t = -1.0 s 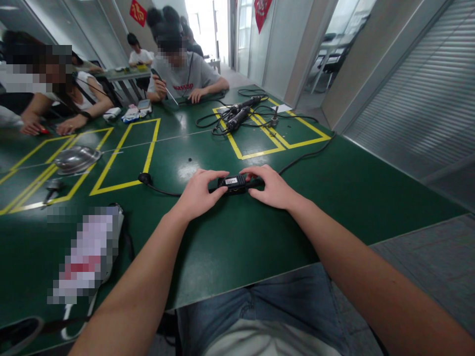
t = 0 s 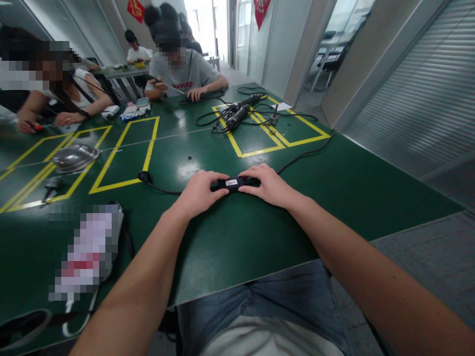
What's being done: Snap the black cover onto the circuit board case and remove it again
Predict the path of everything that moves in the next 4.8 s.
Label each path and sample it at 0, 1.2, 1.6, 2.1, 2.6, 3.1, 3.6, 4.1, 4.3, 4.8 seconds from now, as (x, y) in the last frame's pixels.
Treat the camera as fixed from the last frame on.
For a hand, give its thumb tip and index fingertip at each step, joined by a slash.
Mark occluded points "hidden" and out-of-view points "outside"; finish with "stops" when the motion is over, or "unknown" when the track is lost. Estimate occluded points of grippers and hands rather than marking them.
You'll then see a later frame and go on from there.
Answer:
black cover with white label: (231, 183) (219, 173) (219, 173) (219, 173) (219, 173) (215, 174) (232, 184) (232, 184) (233, 184) (217, 174)
left hand: (224, 190)/(229, 180) (216, 190)/(218, 190) (219, 191)/(221, 190) (215, 189)/(219, 189) (214, 189)/(218, 190) (211, 182)/(214, 171) (225, 192)/(230, 183) (226, 193)/(231, 183) (227, 194)/(231, 183) (214, 180)/(212, 178)
right hand: (237, 189)/(234, 181) (244, 185)/(242, 186) (243, 185)/(241, 186) (245, 183)/(241, 184) (247, 184)/(243, 186) (248, 184)/(242, 185) (246, 178)/(237, 178) (239, 181)/(238, 181) (240, 181)/(239, 181) (246, 182)/(244, 183)

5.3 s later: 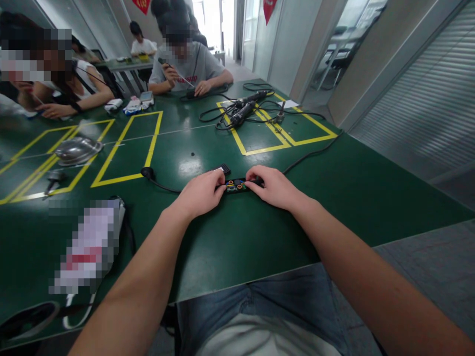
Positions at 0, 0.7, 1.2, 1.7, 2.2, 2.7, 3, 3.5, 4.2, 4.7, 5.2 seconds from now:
black cover with white label: (224, 170) (224, 170) (224, 170) (220, 171) (235, 183) stops
left hand: (223, 188)/(224, 188) (218, 187)/(221, 189) (220, 185)/(222, 189) (216, 178)/(216, 165) (229, 190)/(234, 180) stops

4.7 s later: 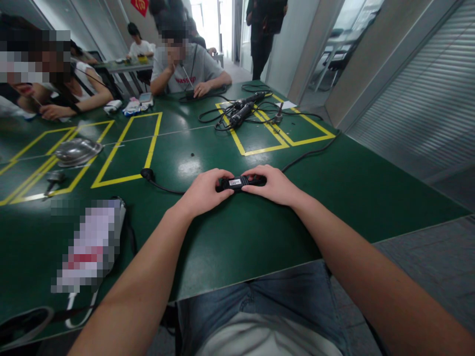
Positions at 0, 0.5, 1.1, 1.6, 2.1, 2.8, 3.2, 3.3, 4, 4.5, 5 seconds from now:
black cover with white label: (235, 183) (235, 183) (224, 172) (225, 172) (225, 172) (225, 172) (228, 172) (232, 174) (235, 183) (224, 170) (228, 172)
left hand: (230, 192)/(234, 181) (229, 193)/(233, 181) (220, 179)/(217, 174) (223, 189)/(222, 189) (219, 187)/(222, 188) (219, 184)/(221, 187) (221, 178)/(222, 164) (224, 181)/(226, 167) (230, 192)/(234, 180) (222, 176)/(216, 173) (224, 188)/(224, 187)
right hand: (241, 189)/(239, 180) (241, 190)/(238, 181) (242, 186)/(242, 177) (246, 185)/(247, 184) (248, 182)/(246, 184) (249, 182)/(249, 185) (252, 181)/(246, 176) (252, 178)/(245, 175) (244, 177)/(241, 178) (251, 178)/(247, 181) (246, 186)/(249, 185)

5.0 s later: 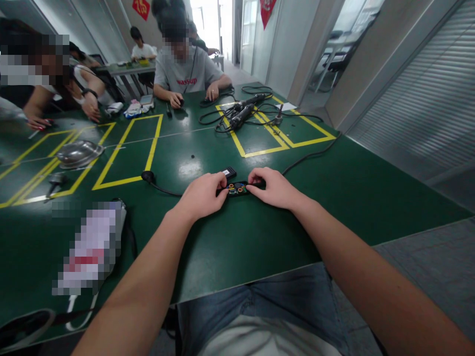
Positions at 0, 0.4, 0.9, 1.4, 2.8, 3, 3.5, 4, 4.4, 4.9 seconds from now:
black cover with white label: (229, 173) (229, 173) (229, 173) (224, 175) (235, 185) stops
left hand: (225, 190)/(224, 189) (225, 190)/(224, 191) (220, 189)/(223, 192) (219, 181)/(224, 174) (233, 194)/(235, 181) stops
right hand: (247, 188)/(249, 187) (246, 188)/(249, 187) (249, 184)/(250, 187) (249, 185)/(248, 185) (246, 177)/(243, 182) (246, 176)/(242, 182) (243, 180)/(241, 181) (244, 179)/(242, 183) stops

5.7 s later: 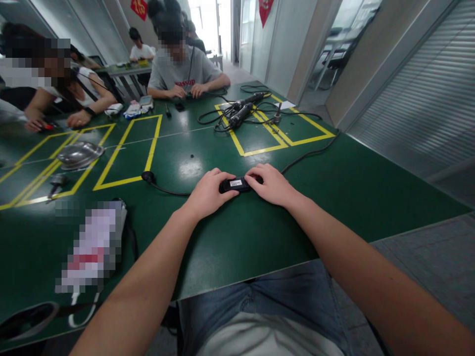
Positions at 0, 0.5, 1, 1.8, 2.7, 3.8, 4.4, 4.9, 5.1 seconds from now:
black cover with white label: (235, 184) (236, 184) (236, 183) (236, 184) (234, 177) (227, 173) (227, 173) (223, 175) (225, 171)
left hand: (235, 192)/(236, 181) (235, 192)/(235, 180) (234, 193)/(235, 180) (234, 192)/(236, 180) (229, 180)/(228, 170) (224, 188)/(222, 188) (220, 187)/(223, 191) (217, 180)/(220, 170) (218, 177)/(221, 169)

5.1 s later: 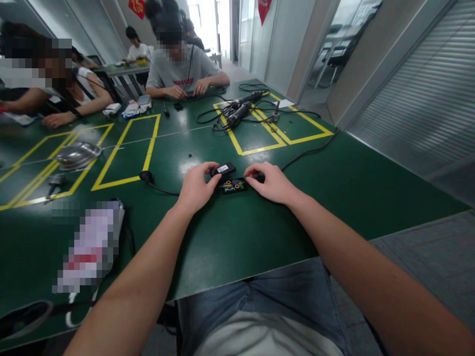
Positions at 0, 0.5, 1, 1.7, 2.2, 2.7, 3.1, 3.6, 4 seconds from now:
black cover with white label: (223, 170) (232, 182) (233, 183) (233, 183) (221, 174) (224, 172) (224, 172) (224, 172) (220, 173)
left hand: (216, 177)/(219, 168) (226, 188)/(231, 181) (227, 190)/(230, 180) (229, 191)/(230, 181) (215, 177)/(214, 178) (221, 188)/(221, 188) (217, 186)/(220, 188) (216, 182)/(218, 184) (214, 178)/(217, 170)

